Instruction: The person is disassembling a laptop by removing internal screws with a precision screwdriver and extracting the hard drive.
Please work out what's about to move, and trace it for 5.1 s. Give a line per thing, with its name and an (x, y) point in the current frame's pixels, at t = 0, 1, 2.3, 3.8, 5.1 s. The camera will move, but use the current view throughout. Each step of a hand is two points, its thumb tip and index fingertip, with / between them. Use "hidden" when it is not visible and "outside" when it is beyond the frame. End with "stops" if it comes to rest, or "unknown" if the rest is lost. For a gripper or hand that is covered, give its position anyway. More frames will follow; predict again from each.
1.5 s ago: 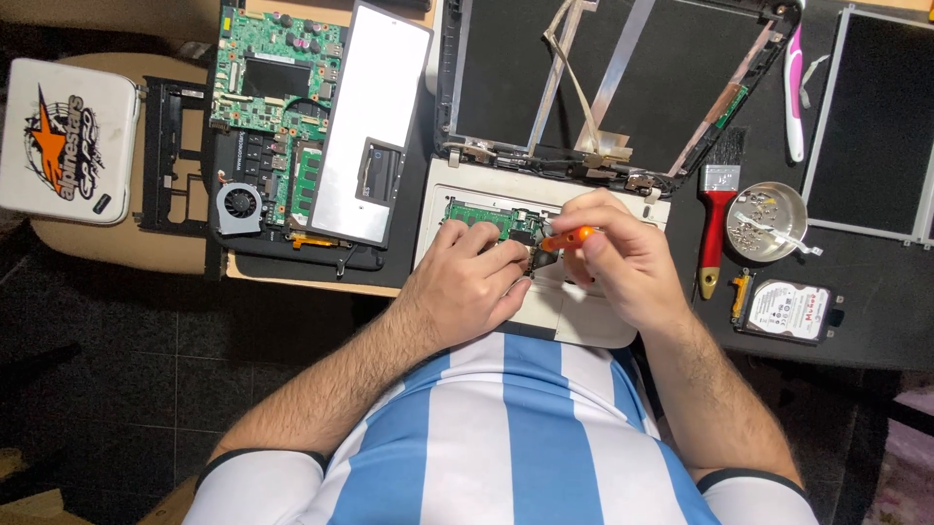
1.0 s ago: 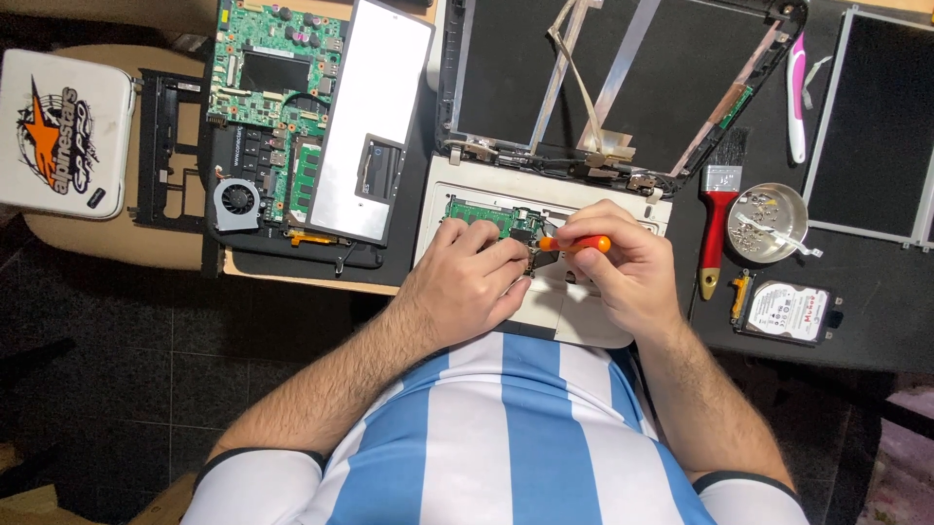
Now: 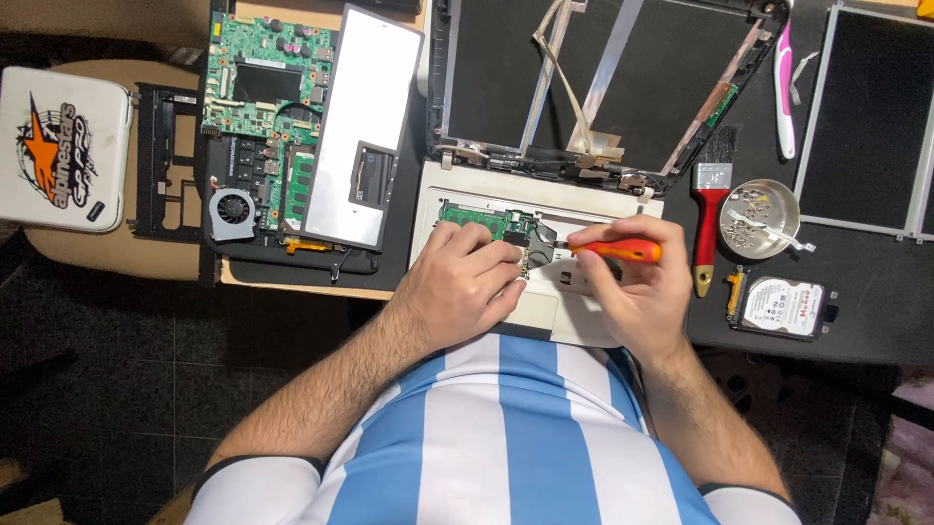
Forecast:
orange and red precision screwdriver: (610, 249) (838, 262) (565, 247) (581, 224) (813, 306)
right hand: (581, 251)/(619, 226) (808, 245)/(811, 233) (545, 263)/(569, 274) (540, 258)/(565, 248) (762, 309)/(780, 299)

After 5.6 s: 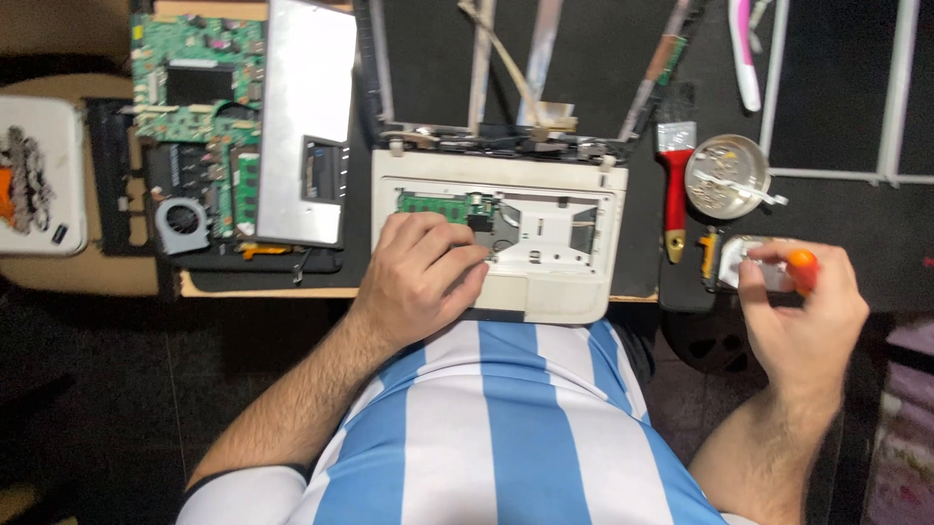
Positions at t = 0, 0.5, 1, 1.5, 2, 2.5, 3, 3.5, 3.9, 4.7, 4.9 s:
orange and red precision screwdriver: (801, 271) (616, 254) (600, 241) (586, 221) (601, 193) (764, 224) (769, 258) (556, 247) (538, 259) (523, 270) (523, 263)
left hand: (486, 258)/(480, 256) (403, 239)/(406, 225) (412, 256)/(417, 214) (420, 240)/(405, 196) (400, 234)/(390, 197) (395, 233)/(373, 193) (388, 231)/(380, 197) (392, 234)/(388, 197) (394, 232)/(393, 197) (398, 233)/(399, 201) (400, 234)/(399, 202)
right hand: (754, 258)/(765, 254) (597, 263)/(584, 283) (576, 249)/(565, 269) (563, 230)/(551, 224) (571, 179)/(561, 189) (796, 228)/(733, 205) (753, 230)/(763, 241) (545, 250)/(581, 220) (524, 261)/(556, 234) (534, 286)/(526, 273) (539, 274)/(533, 260)

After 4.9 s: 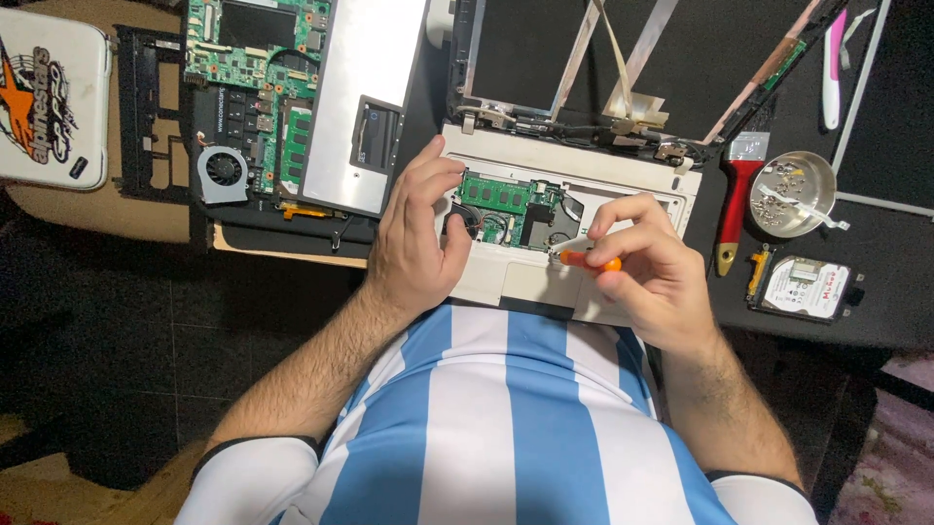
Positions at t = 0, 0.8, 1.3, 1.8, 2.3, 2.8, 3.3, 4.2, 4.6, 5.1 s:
orange and red precision screwdriver: (584, 260) (595, 256) (594, 256) (587, 252) (593, 251) (762, 240) (889, 245) (789, 274) (765, 261) (787, 207)
left hand: (453, 213)/(461, 180) (490, 230)/(475, 187) (537, 267)/(523, 250) (539, 275)/(529, 247) (539, 273)/(527, 247) (537, 269)/(528, 247) (538, 264)/(532, 246) (531, 260)/(538, 228) (503, 215)/(495, 166) (521, 234)/(507, 163)
right hand: (602, 273)/(593, 258) (621, 252)/(577, 245) (616, 274)/(604, 228) (619, 249)/(582, 240) (611, 260)/(587, 229) (837, 242)/(784, 214) (876, 223)/(887, 229) (753, 245)/(738, 226) (737, 245)/(741, 230) (756, 189)/(823, 199)

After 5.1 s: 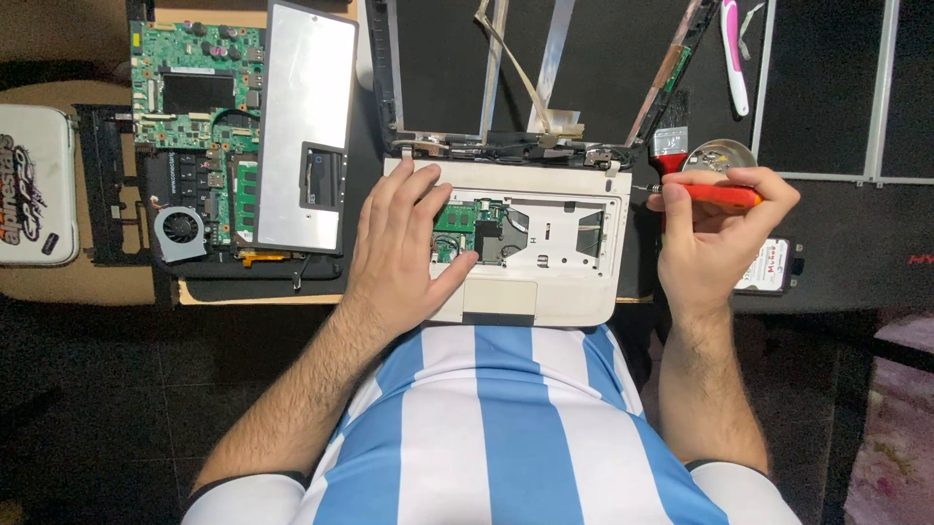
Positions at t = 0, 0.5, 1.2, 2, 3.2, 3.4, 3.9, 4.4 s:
orange and red precision screwdriver: (706, 194) (698, 193) (692, 207) (675, 226) (680, 196) (673, 200) (656, 210) (655, 217)
right hand: (678, 181)/(734, 183) (672, 184)/(715, 183) (669, 193)/(690, 197) (657, 214)/(673, 215) (673, 202)/(664, 190) (663, 186)/(672, 209) (654, 210)/(657, 200) (646, 216)/(646, 198)

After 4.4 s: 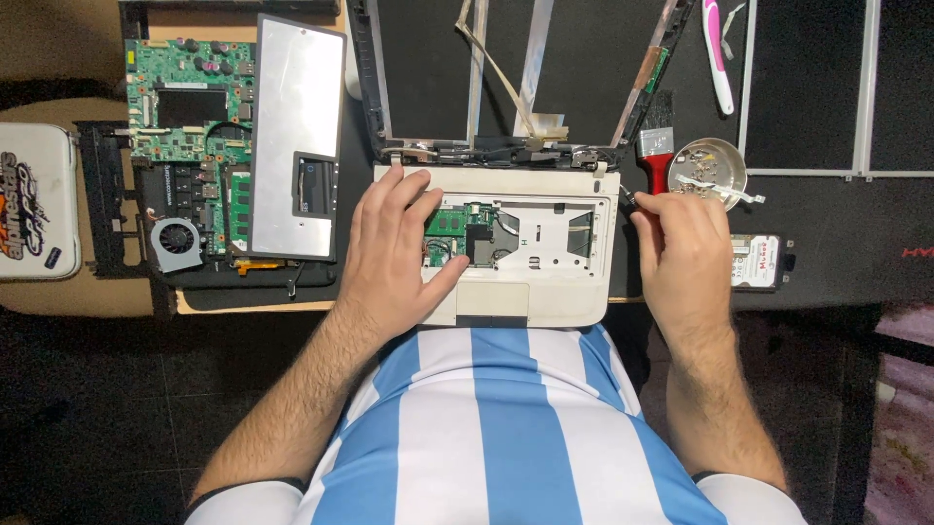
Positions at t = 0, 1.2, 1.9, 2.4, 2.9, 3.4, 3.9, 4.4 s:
orange and red precision screwdriver: (647, 216) (682, 247) (676, 242) (679, 243) (683, 241) (661, 225) (672, 226) (641, 256)
white partly disassembled laptop: (498, 187) (498, 187) (498, 187) (498, 187) (498, 187) (498, 187) (498, 187) (508, 153)
left hand: (465, 256)/(439, 194) (477, 233)/(421, 148) (469, 248)/(431, 179) (467, 245)/(432, 178) (467, 246)/(432, 180) (466, 245)/(432, 178) (466, 244)/(432, 179) (491, 316)/(471, 212)
right hand: (638, 214)/(637, 197) (666, 239)/(675, 234) (647, 229)/(675, 223) (652, 224)/(676, 223) (656, 222)/(678, 224) (627, 219)/(664, 214) (643, 215)/(693, 216) (623, 245)/(621, 230)

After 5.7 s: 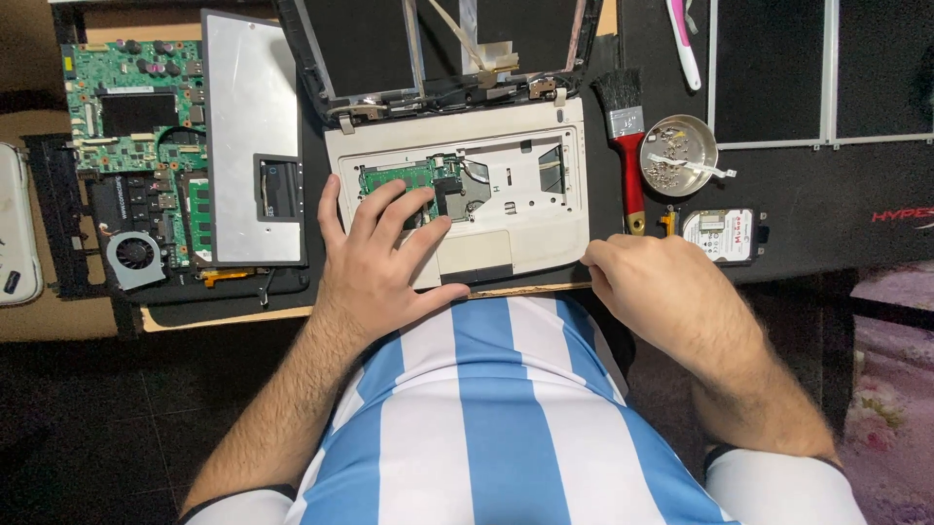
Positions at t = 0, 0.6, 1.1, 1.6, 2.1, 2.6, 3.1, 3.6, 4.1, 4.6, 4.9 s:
orange and red precision screwdriver: hidden (602, 297) (606, 304) (509, 266) (470, 289) (476, 287) (453, 309) (428, 297) (480, 305) (428, 215) (431, 219)
left hand: (473, 286)/(447, 225) (471, 287)/(441, 224) (467, 291)/(438, 224) (421, 296)/(395, 248) (420, 292)/(371, 241) (420, 291)/(373, 242) (420, 289)/(377, 243) (412, 287)/(379, 244) (402, 288)/(345, 252) (395, 292)/(357, 274) (393, 288)/(358, 271)
right hand: (603, 269)/(598, 268) (590, 273)/(588, 267) (586, 291)/(578, 279) (488, 280)/(501, 263) (454, 299)/(459, 284) (454, 295)/(459, 277) (440, 308)/(434, 299) (439, 328)/(449, 332) (456, 323)/(466, 302) (394, 239)/(403, 206) (394, 246)/(403, 213)

